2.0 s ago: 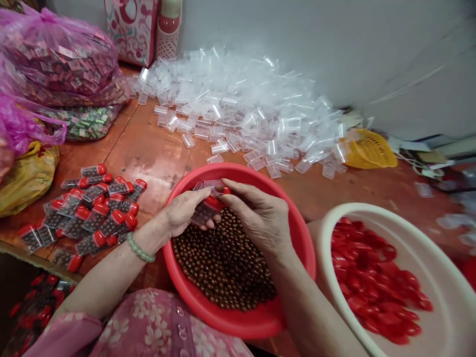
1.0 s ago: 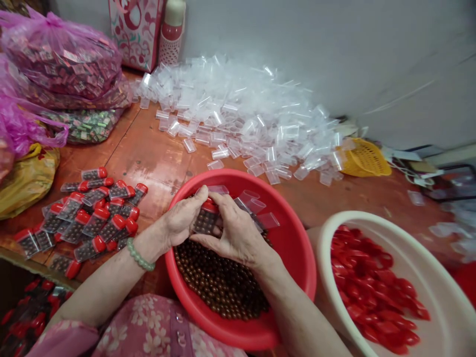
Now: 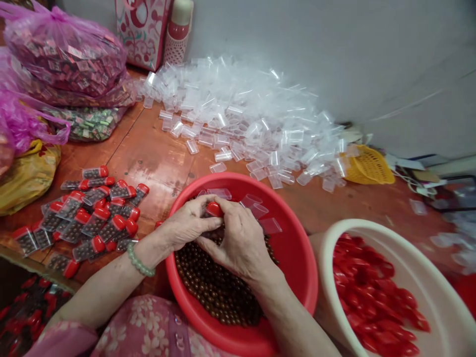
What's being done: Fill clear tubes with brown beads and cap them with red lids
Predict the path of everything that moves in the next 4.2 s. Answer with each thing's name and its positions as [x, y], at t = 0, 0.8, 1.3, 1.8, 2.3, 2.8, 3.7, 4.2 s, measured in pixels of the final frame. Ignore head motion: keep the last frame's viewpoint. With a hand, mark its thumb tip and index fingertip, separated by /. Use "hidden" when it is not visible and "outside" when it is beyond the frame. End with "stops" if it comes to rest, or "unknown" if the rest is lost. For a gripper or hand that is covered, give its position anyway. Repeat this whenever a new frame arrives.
clear tube of brown beads: [209, 215] [212, 239] [203, 240] [212, 244] [200, 220] [126, 198] [133, 192] [133, 192]
red lid: [213, 208] [215, 220] [213, 224] [211, 227] [204, 209] [129, 189] [139, 184] [139, 184]
clear tube of brown beads: hidden hidden hidden hidden hidden [202, 215] [206, 227] [208, 237]
right hand: [194, 231]/[210, 198] [196, 237]/[208, 205] [188, 236]/[194, 208] [217, 235]/[217, 216] [198, 230]/[212, 190] [203, 226]/[188, 219] [200, 230]/[202, 230] [206, 244]/[202, 230]

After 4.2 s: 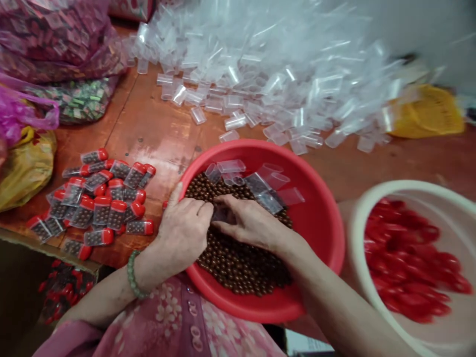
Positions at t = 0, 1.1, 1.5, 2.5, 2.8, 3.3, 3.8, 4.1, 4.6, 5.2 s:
clear tube of brown beads: [220, 213] [222, 212] [231, 212] [243, 205] [241, 204] [235, 209] [232, 205] [227, 196] stops
empty clear tube: hidden hidden hidden [287, 195] [273, 195] [282, 202] [278, 210] [272, 199] stops
left hand: [205, 218]/[211, 215] [215, 216]/[220, 184] [245, 222]/[243, 204] [256, 217]/[259, 211] [256, 218]/[256, 206] [246, 223]/[249, 207] [252, 222]/[249, 204] [251, 207]/[239, 193] [253, 207]/[237, 193] [248, 203]/[239, 192]
right hand: [218, 221]/[213, 207] [224, 226]/[207, 203] [245, 223]/[225, 199] [286, 195]/[284, 198] [270, 204]/[273, 196] [265, 211]/[266, 193] [268, 223]/[266, 192] [265, 207]/[267, 187] [350, 238]/[365, 206] [354, 233]/[343, 226]

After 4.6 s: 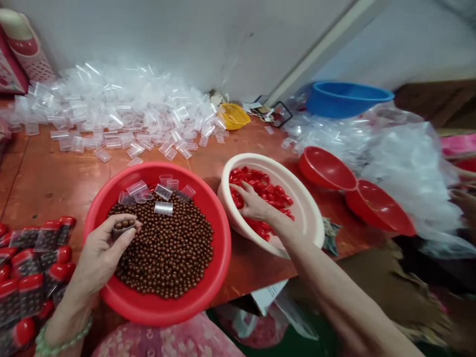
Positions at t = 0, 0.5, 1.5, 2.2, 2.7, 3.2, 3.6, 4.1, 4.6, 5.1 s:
clear tube of brown beads: [123, 227] [125, 225] hidden [154, 225] [138, 236] [130, 247] [131, 244] [123, 243] [123, 246] [122, 252]
handful of red lids: [239, 196] [239, 199] [202, 199] [174, 209] stops
red lid: hidden hidden hidden [198, 203] [153, 217] [135, 243] [147, 243] [122, 237] [125, 235] [126, 236]
right hand: [234, 210]/[230, 186] [235, 205]/[230, 203] [205, 214]/[200, 214] [187, 212]/[187, 217] [158, 225]/[144, 224] [146, 246]/[128, 239] [160, 246]/[144, 245] [136, 239]/[124, 240] [135, 240]/[126, 244] [138, 241]/[127, 246]

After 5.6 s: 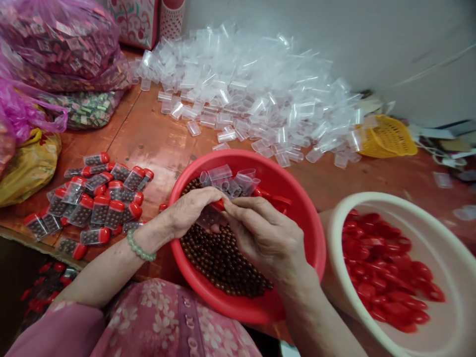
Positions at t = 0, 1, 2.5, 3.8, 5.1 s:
clear tube of brown beads: [209, 215] [209, 213] [211, 209] [210, 213] [104, 189]
red lid: [218, 204] [220, 201] [218, 198] hidden [119, 190]
left hand: [223, 192]/[230, 208] [228, 187]/[228, 211] [216, 172]/[243, 192] [210, 179]/[228, 186] [206, 205]/[215, 197]
right hand: [229, 212]/[218, 210] [232, 210]/[222, 211] [206, 213]/[213, 178] [198, 211]/[205, 186] [223, 204]/[224, 192]

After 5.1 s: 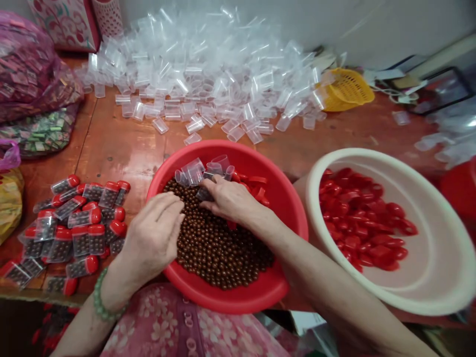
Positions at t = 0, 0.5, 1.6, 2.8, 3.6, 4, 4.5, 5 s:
clear tube of brown beads: [205, 194] [192, 225] [195, 215] [186, 208] [184, 206] [185, 206] [188, 205] [199, 213]
red lid: hidden hidden [228, 200] [215, 207] [208, 213] [208, 214] [205, 216] [239, 200]
left hand: [177, 216]/[185, 205] [181, 221]/[186, 221] [204, 225]/[202, 213] [205, 216]/[201, 208] [204, 211]/[196, 205] [206, 214]/[199, 204] [207, 219]/[203, 205] [216, 220]/[214, 211]
right hand: [203, 202]/[202, 189] [190, 235]/[189, 228] [222, 208]/[227, 205] [221, 214]/[215, 207] [219, 206]/[225, 191] [216, 204]/[212, 186] [204, 224]/[187, 205] [239, 205]/[231, 186]

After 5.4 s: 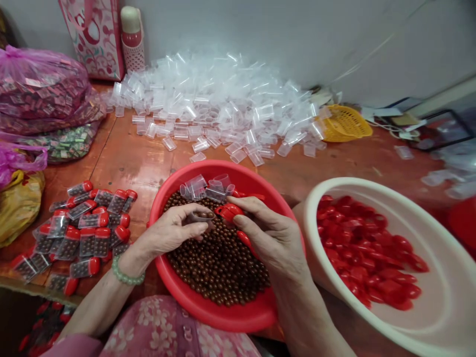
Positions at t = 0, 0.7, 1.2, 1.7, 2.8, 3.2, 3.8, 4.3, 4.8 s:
clear tube of brown beads: [201, 220] [196, 219] [196, 218] [195, 222] [186, 221] [186, 225] [171, 223] [103, 194] [106, 197]
red lid: [233, 210] [206, 210] [225, 216] [200, 209] [193, 206] [191, 211] [173, 210] [108, 185] [115, 191]
left hand: [216, 229]/[215, 219] [212, 231]/[222, 218] [209, 228]/[214, 222] [211, 236]/[216, 223] [185, 188]/[204, 220] [189, 197]/[204, 210] [168, 200]/[180, 206] [115, 192]/[113, 180] [191, 220]/[190, 221]
right hand: [233, 215]/[226, 198] [211, 215]/[198, 200] [228, 222]/[218, 208] [204, 213]/[200, 201] [180, 229]/[189, 197] [179, 231]/[180, 203] [182, 233]/[185, 199] [221, 198]/[216, 195] [211, 203]/[207, 191]

